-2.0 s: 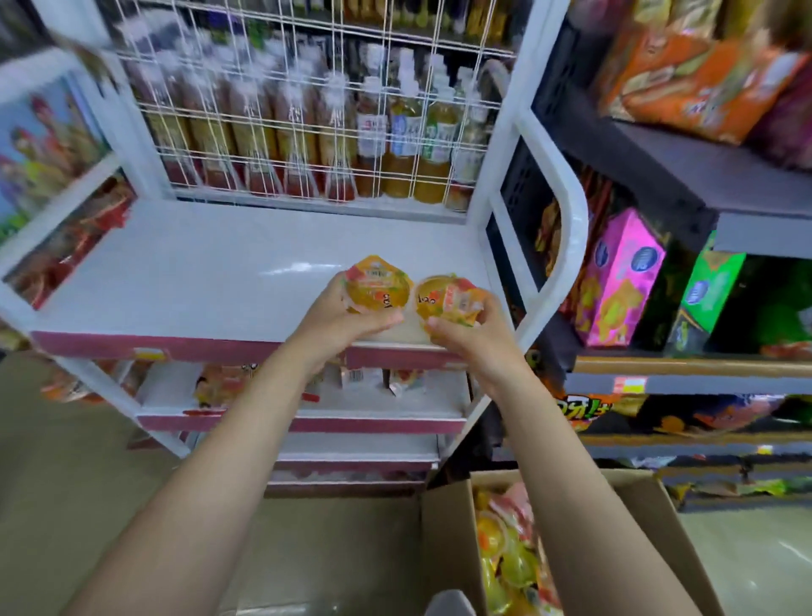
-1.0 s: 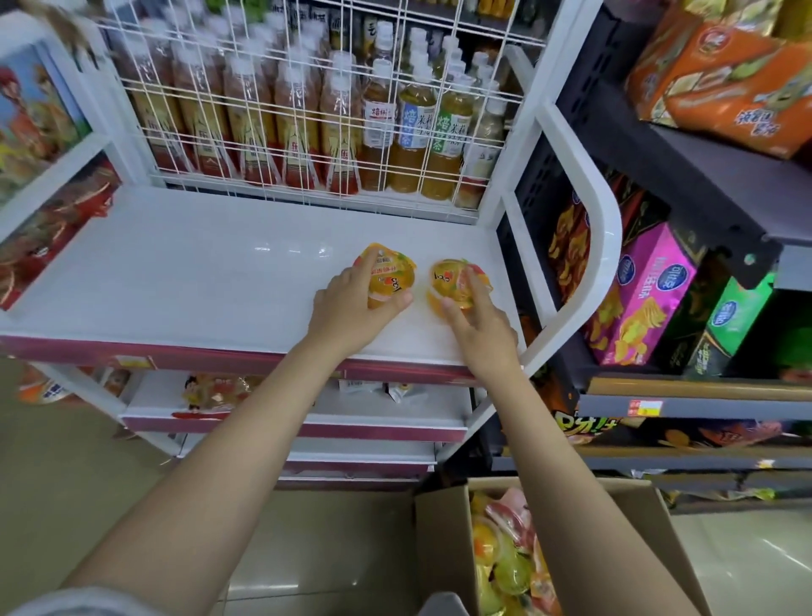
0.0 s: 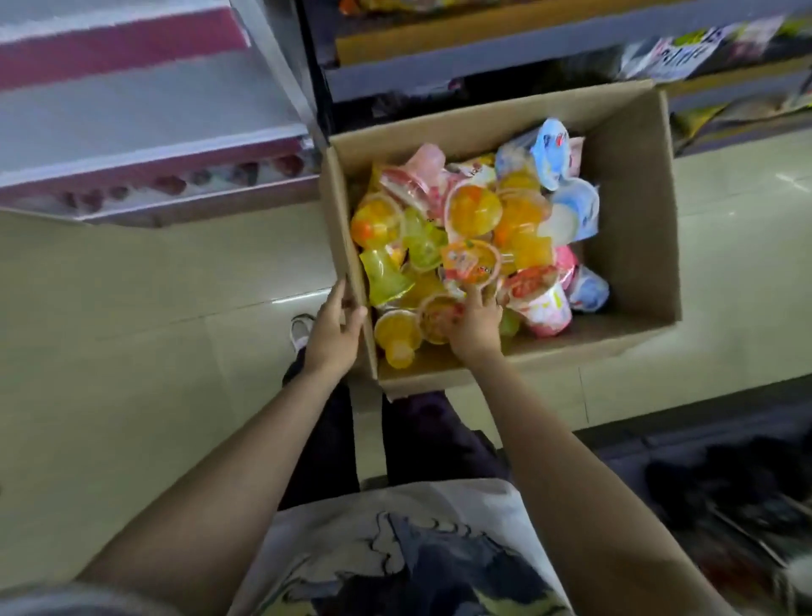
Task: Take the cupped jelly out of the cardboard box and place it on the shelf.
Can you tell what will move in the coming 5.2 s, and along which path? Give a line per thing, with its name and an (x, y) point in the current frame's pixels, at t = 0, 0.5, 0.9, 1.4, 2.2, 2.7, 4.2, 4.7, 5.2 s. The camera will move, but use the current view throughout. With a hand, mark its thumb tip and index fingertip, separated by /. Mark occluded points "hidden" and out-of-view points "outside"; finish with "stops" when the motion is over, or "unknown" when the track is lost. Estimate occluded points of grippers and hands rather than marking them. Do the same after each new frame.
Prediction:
orange jelly cup with printed lid: (439, 319) (442, 331) (458, 300) (416, 287) (207, 173) hidden hidden hidden hidden
orange jelly cup with printed lid: (469, 264) (469, 264) (469, 264) (467, 262) (337, 112) hidden hidden hidden hidden
tall yellow jelly cup: (398, 337) (398, 337) (398, 337) (398, 337) (398, 337) (398, 337) (398, 337) (396, 338) (412, 311)
left hand: (363, 304)/(345, 275) (362, 307)/(351, 290) (474, 293)/(438, 263) (433, 278)/(410, 267) (196, 126)/(206, 104) unknown
right hand: (448, 317)/(461, 290) (452, 324)/(464, 326) (475, 292)/(482, 299) (487, 257)/(493, 259) (381, 124)/(410, 130) unknown

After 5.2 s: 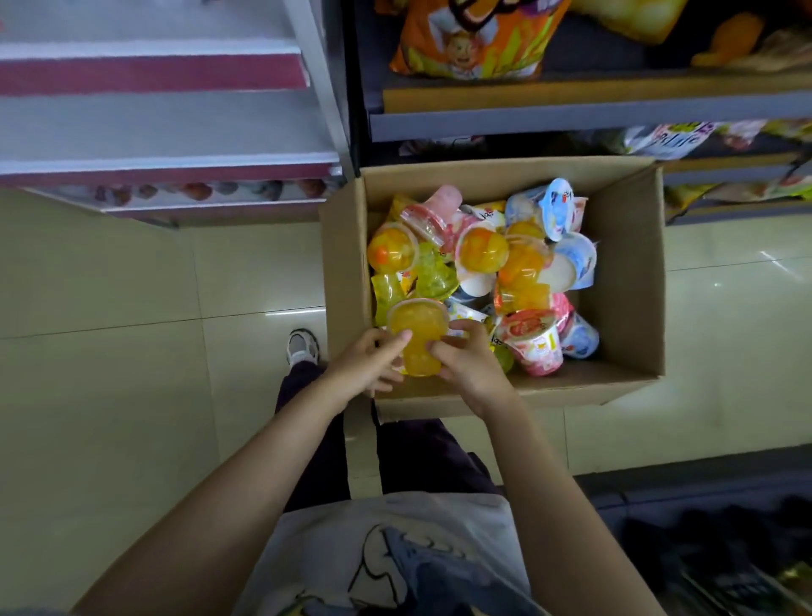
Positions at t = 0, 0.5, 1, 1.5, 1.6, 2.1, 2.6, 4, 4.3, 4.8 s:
tall yellow jelly cup: (417, 335) (313, 321) (329, 323) (280, 276) (189, 219) hidden hidden hidden hidden hidden
tall green jelly cup: (387, 296) (387, 296) (390, 301) (368, 263) (294, 203) hidden hidden hidden hidden hidden
round orange fruit jelly cup: (392, 249) (392, 249) (392, 249) (392, 249) (392, 249) (392, 249) (392, 249) (392, 249) (394, 301) (393, 305)
left hand: (410, 328)/(402, 337) (313, 280)/(306, 286) (325, 284)/(318, 294) (263, 220)/(266, 236) (191, 152)/(190, 170) unknown
right hand: (421, 341)/(447, 321) (391, 297)/(401, 284) (378, 300)/(393, 304) (366, 250)/(362, 256) (267, 172)/(286, 179) unknown

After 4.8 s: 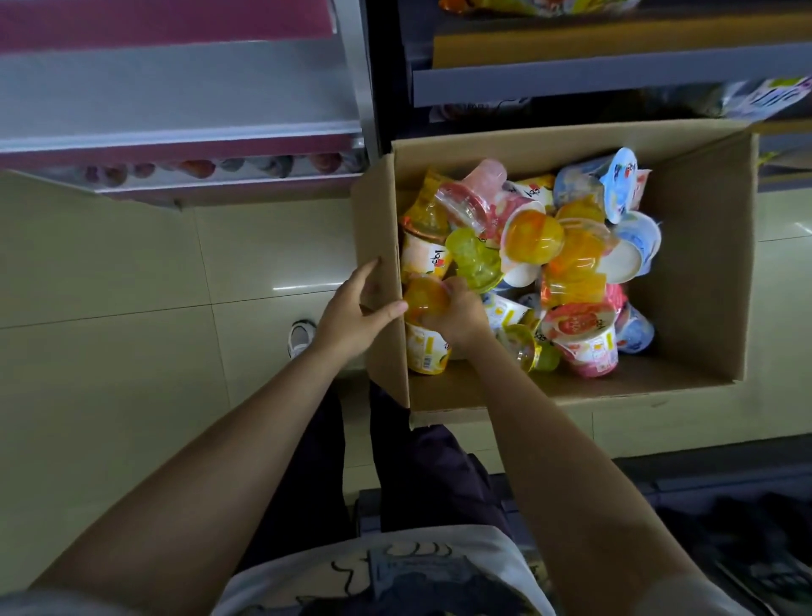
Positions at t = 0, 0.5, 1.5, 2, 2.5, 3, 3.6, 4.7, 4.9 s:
round orange fruit jelly cup: (426, 300) (473, 300) (460, 260) (434, 257) hidden hidden hidden hidden hidden
round orange fruit jelly cup: (533, 238) (533, 238) (534, 244) (522, 251) hidden hidden hidden hidden hidden
left hand: (405, 299)/(373, 256) (477, 297)/(444, 270) (480, 251)/(453, 238) (452, 245)/(430, 227) unknown
right hand: (414, 313)/(444, 288) (478, 311)/(477, 293) (513, 251)/(555, 232) (514, 258)/(553, 250) unknown

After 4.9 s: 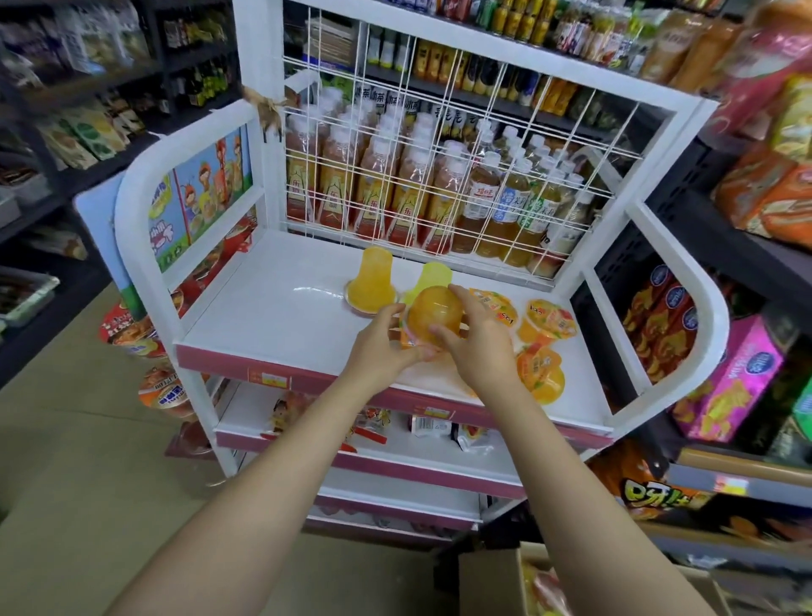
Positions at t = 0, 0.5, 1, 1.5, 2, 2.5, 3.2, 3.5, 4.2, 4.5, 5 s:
round orange fruit jelly cup: (414, 338) (429, 345) stops
tall green jelly cup: outside outside outside outside outside outside outside outside (377, 451) (274, 342) (278, 308)
tall green jelly cup: outside outside outside outside outside outside outside outside (447, 462) (384, 363) (352, 314)
left hand: (439, 352)/(406, 305) (483, 429)/(482, 424) outside outside outside outside outside outside (403, 442)/(359, 416) (288, 355)/(268, 317) (303, 299)/(282, 270)
right hand: (432, 324)/(453, 281) (535, 420)/(539, 408) outside outside outside outside outside outside (451, 462)/(468, 441) (372, 353)/(406, 320) (339, 303)/(355, 272)

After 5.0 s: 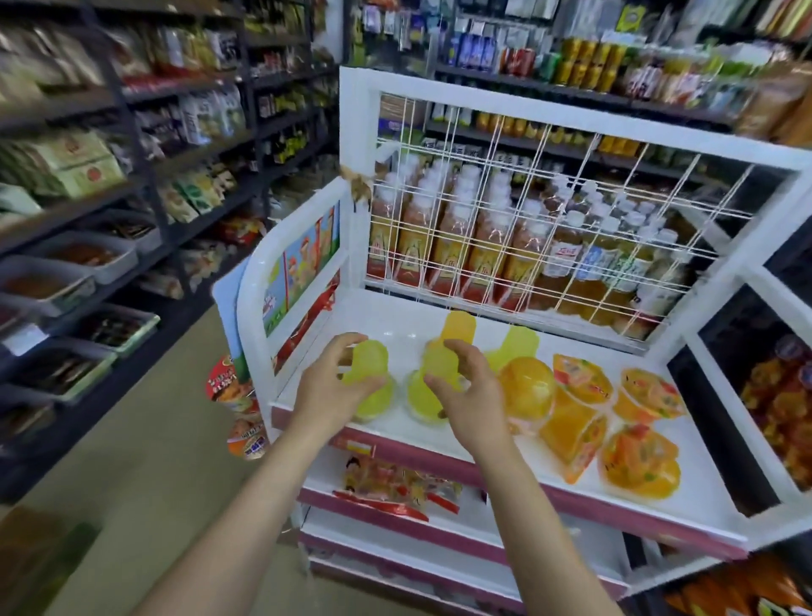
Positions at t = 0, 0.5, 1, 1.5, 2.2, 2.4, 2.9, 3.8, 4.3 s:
tall pink jelly cup: outside outside outside outside outside outside outside (502, 524) (343, 329)
round orange fruit jelly cup: hidden hidden hidden hidden outside outside outside (556, 573) (473, 361)
left hand: (391, 369)/(372, 339) (368, 350)/(369, 332) (401, 393)/(389, 352) outside outside outside outside (525, 599)/(493, 513) (364, 354)/(343, 306)
right hand: (425, 373)/(441, 341) (423, 370)/(438, 345) (459, 430)/(482, 383) outside outside outside outside (547, 579)/(547, 527) (437, 371)/(481, 335)

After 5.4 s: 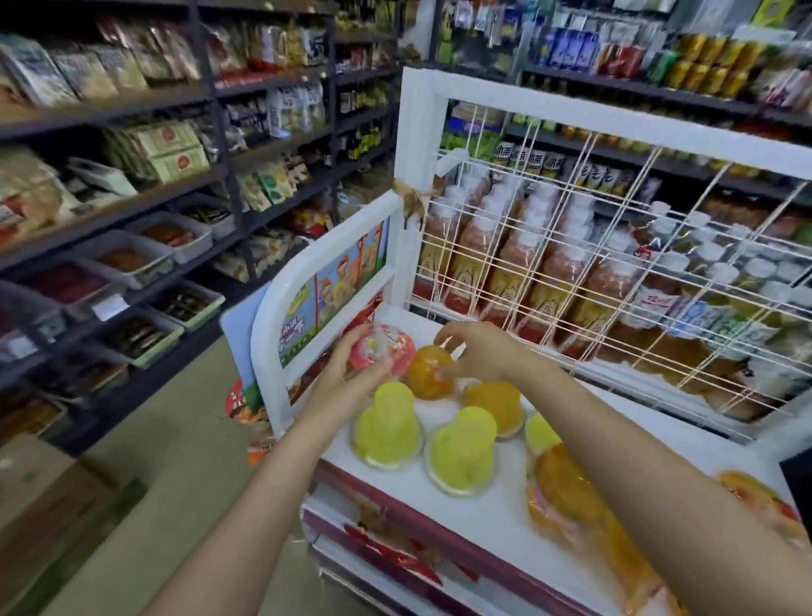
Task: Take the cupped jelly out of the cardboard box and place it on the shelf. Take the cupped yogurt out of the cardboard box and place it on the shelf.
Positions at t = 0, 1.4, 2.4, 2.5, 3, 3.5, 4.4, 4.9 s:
pink and white yogurt cup: outside outside outside outside outside outside (647, 581) (762, 441)
left hand: (393, 351)/(376, 319) outside outside outside outside outside outside/(638, 535) (797, 436)/(791, 362)
right hand: (432, 376)/(433, 343) outside outside outside outside outside outside/(803, 579) outside

